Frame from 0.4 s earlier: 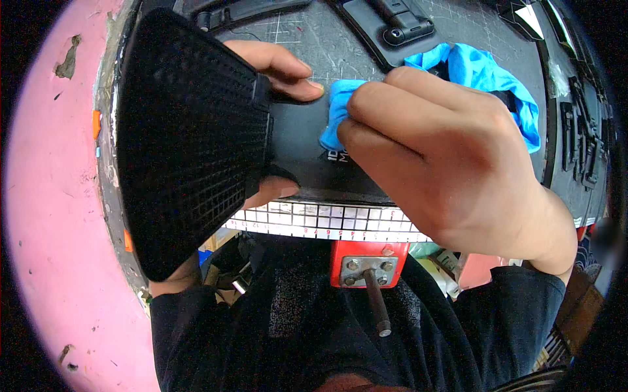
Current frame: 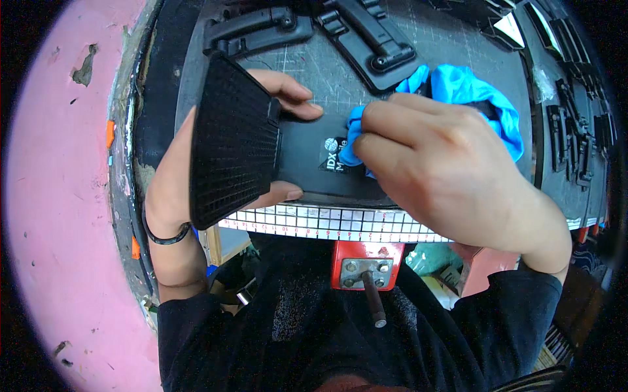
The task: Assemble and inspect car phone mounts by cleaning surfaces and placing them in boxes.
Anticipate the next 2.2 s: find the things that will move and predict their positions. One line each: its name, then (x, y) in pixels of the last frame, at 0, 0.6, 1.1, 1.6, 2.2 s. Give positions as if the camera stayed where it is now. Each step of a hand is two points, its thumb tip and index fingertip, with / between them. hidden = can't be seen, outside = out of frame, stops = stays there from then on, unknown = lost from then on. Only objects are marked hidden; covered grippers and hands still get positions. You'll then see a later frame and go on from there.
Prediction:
black phone mount with white logo: (270, 147) (284, 145) (302, 159) (321, 170) (340, 178)
blue cleaning cloth: (456, 93) (449, 150) (472, 90) stops
left hand: (294, 199)/(301, 93) (303, 192)/(297, 92) (306, 196)/(310, 107) (311, 199)/(306, 106) (306, 194)/(309, 100)
right hand: (384, 173)/(377, 154) (436, 134)/(392, 116) (364, 151)/(341, 132) (368, 163)/(353, 128) (377, 177)/(363, 151)

